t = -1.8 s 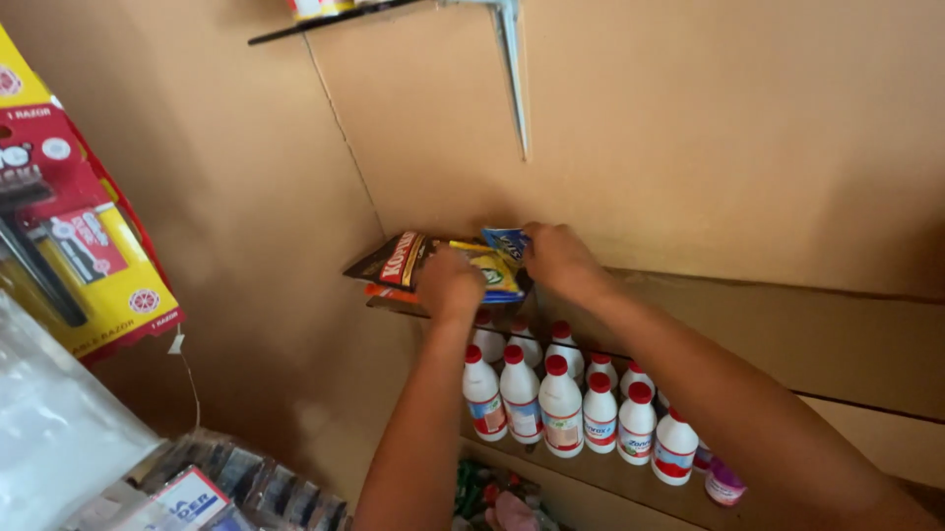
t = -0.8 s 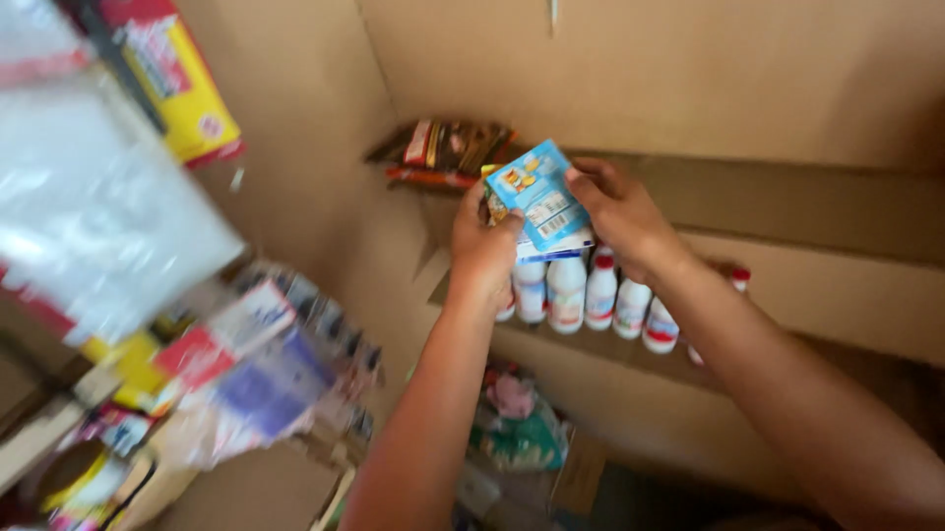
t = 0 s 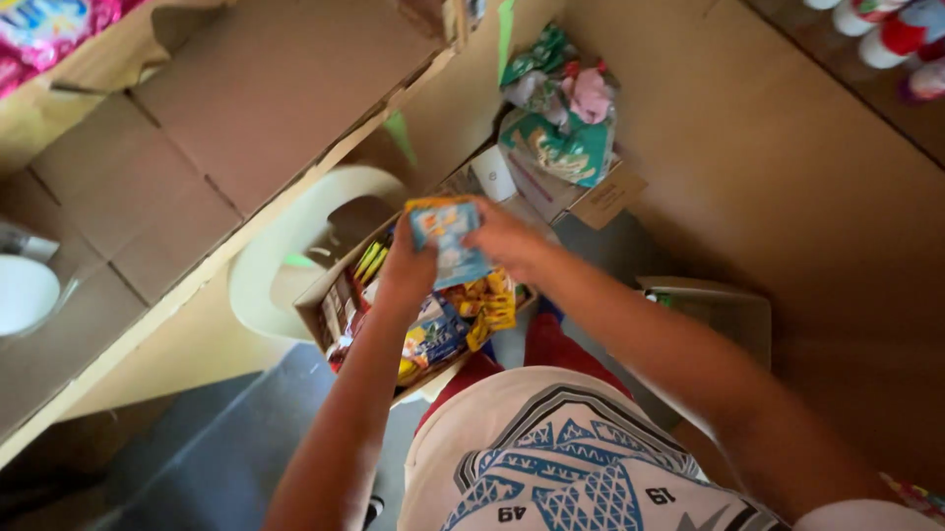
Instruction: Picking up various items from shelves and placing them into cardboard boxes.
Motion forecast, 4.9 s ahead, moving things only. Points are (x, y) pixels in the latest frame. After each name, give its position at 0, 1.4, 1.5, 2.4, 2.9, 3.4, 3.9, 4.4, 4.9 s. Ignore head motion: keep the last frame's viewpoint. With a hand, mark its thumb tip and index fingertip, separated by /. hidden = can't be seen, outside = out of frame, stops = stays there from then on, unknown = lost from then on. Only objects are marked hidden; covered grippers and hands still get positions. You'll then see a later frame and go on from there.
stack of blue and yellow sachets: (447, 240) hidden hidden hidden hidden hidden hidden (381, 248) (381, 248)
small jar with orange lid: hidden outside outside outside outside outside outside (365, 237) (363, 347)
left hand: (431, 245)/(412, 213) (616, 65)/(612, 32) (739, 16)/outside outside outside outside (725, 24)/outside (384, 244)/(352, 228) (389, 347)/(348, 337)
right hand: (459, 242)/(456, 203) (723, 20)/(705, 9) outside outside outside outside (717, 68)/outside (411, 255)/(400, 231) (389, 329)/(373, 331)

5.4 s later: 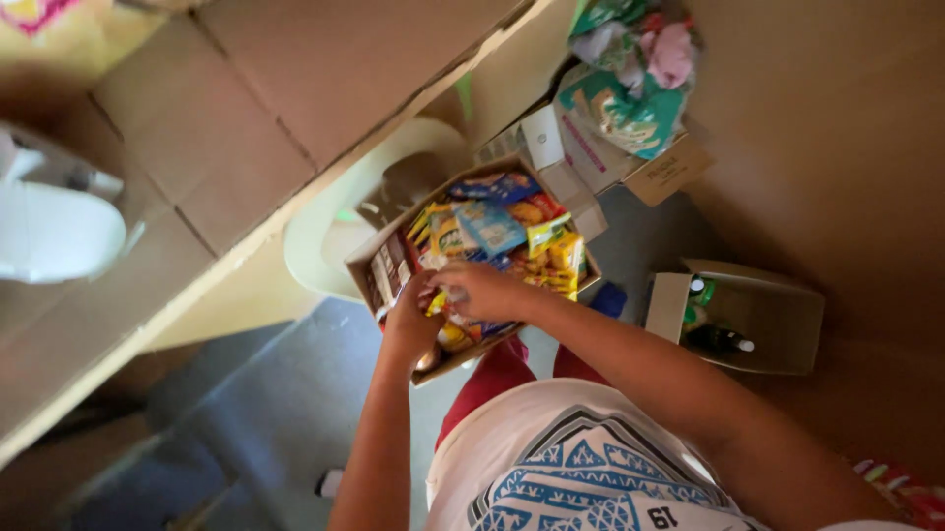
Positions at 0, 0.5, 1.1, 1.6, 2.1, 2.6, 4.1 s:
small jar with orange lid: hidden hidden hidden hidden hidden outside (501, 328)
left hand: (445, 311)/(431, 275) (726, 163)/(741, 126) unknown
right hand: (449, 313)/(427, 292) (802, 148)/(792, 113) unknown

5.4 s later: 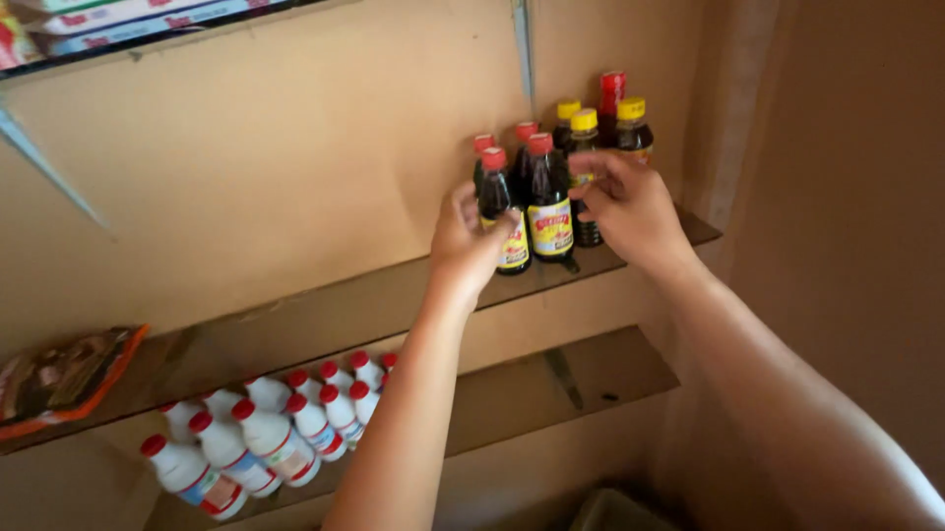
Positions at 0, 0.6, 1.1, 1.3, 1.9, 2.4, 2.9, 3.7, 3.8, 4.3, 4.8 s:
red-capped dark bottle with yellow label: (503, 218) (502, 242) (485, 276) (458, 364) outside outside outside outside stops
red-capped dark bottle with yellow label: (549, 207) (545, 229) (535, 256) (530, 333) outside outside outside outside outside hidden hidden
left hand: (515, 215)/(489, 183) (508, 196)/(485, 196) (487, 227)/(469, 220) (454, 307)/(444, 301) outside outside outside outside outside outside (549, 359)/(534, 325)
right hand: (584, 188)/(574, 164) (523, 191)/(535, 152) (517, 205)/(522, 176) unknown

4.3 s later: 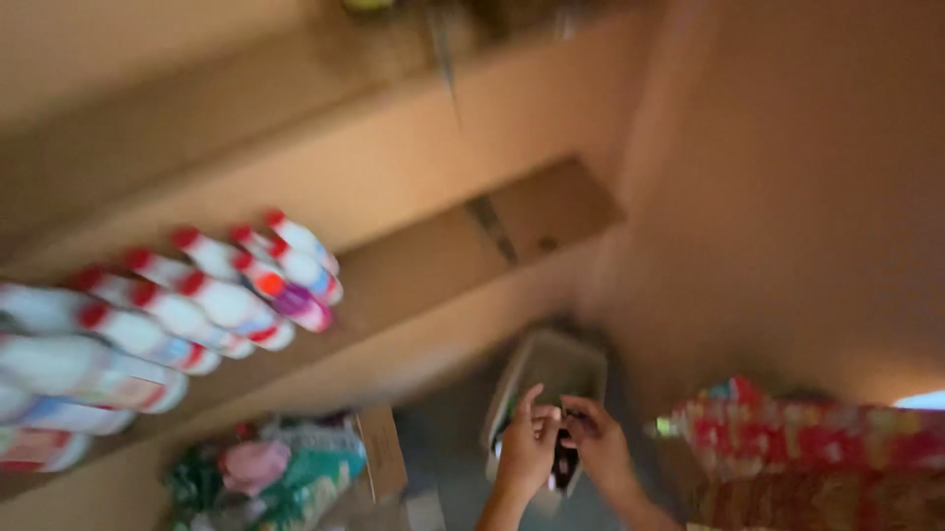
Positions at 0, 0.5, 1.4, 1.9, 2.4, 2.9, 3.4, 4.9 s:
red-capped dark bottle with yellow label: outside outside outside outside (623, 371) (595, 422) (540, 415) hidden
red-capped brown bottle with yellow label: outside outside outside outside (575, 304) (623, 411) (560, 425) hidden
left hand: (555, 412)/(540, 386) (503, 165)/(473, 106) outside outside (616, 400)/(577, 284) (596, 437)/(599, 417) (541, 426)/(547, 421) (569, 203)/(566, 166)
right hand: (570, 417)/(564, 401) (589, 184)/(576, 138) outside outside unknown

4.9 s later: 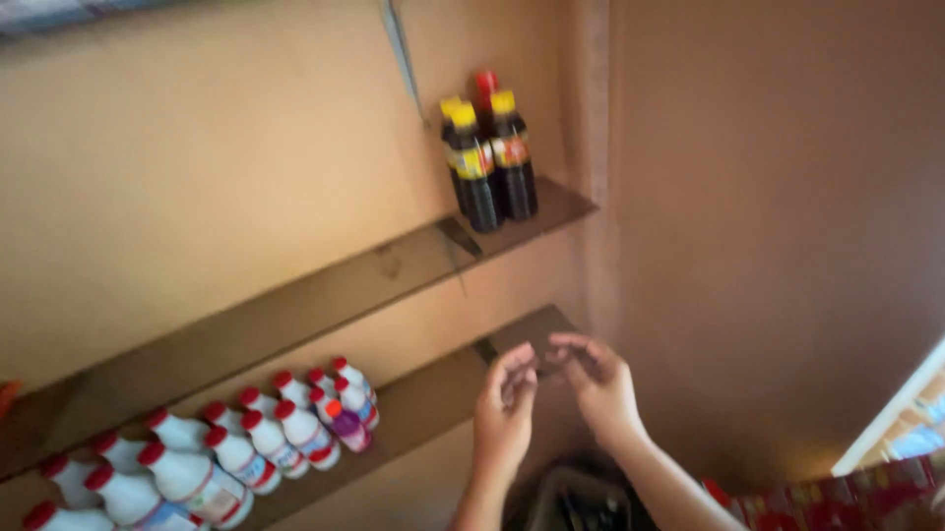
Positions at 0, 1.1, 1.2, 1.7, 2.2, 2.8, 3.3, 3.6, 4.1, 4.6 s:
yellow-capped dark bottle with yellow label: (474, 168) (477, 194) (482, 204) (603, 463) outside outside (586, 507) stops
yellow-capped dark bottle with orange label: (512, 156) (549, 175) (563, 184) (647, 438) outside outside outside outside hidden hidden
left hand: (531, 376)/(526, 353) (481, 159)/(458, 149) (480, 166)/(458, 158) (599, 437)/(581, 403) outside outside outside outside (557, 519)/(543, 491) (468, 261)/(449, 242)
right hand: (566, 361)/(556, 344) (542, 151)/(556, 117) (557, 156)/(567, 120) (655, 434)/(644, 376) outside outside outside outside (573, 501)/(573, 481) (544, 242)/(544, 228)

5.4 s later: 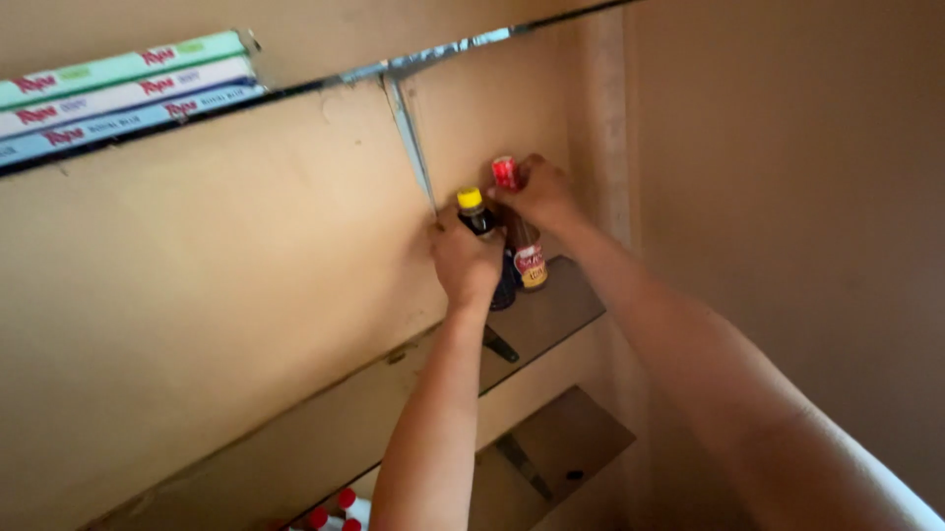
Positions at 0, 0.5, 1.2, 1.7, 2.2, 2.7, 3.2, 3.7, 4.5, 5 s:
yellow-capped dark bottle with yellow label: (486, 243) (483, 265) (615, 524) outside outside outside outside hidden hidden hidden
tall brown sauce bottle with red top: (521, 229) (555, 219) (721, 520) outside outside outside outside hidden hidden hidden
left hand: (502, 231)/(451, 197) (503, 246)/(467, 225) outside/(607, 484) outside outside outside outside outside outside outside
right hand: (490, 195)/(520, 177) (550, 182)/(566, 162) (719, 490)/(716, 450) outside outside outside outside outside outside outside

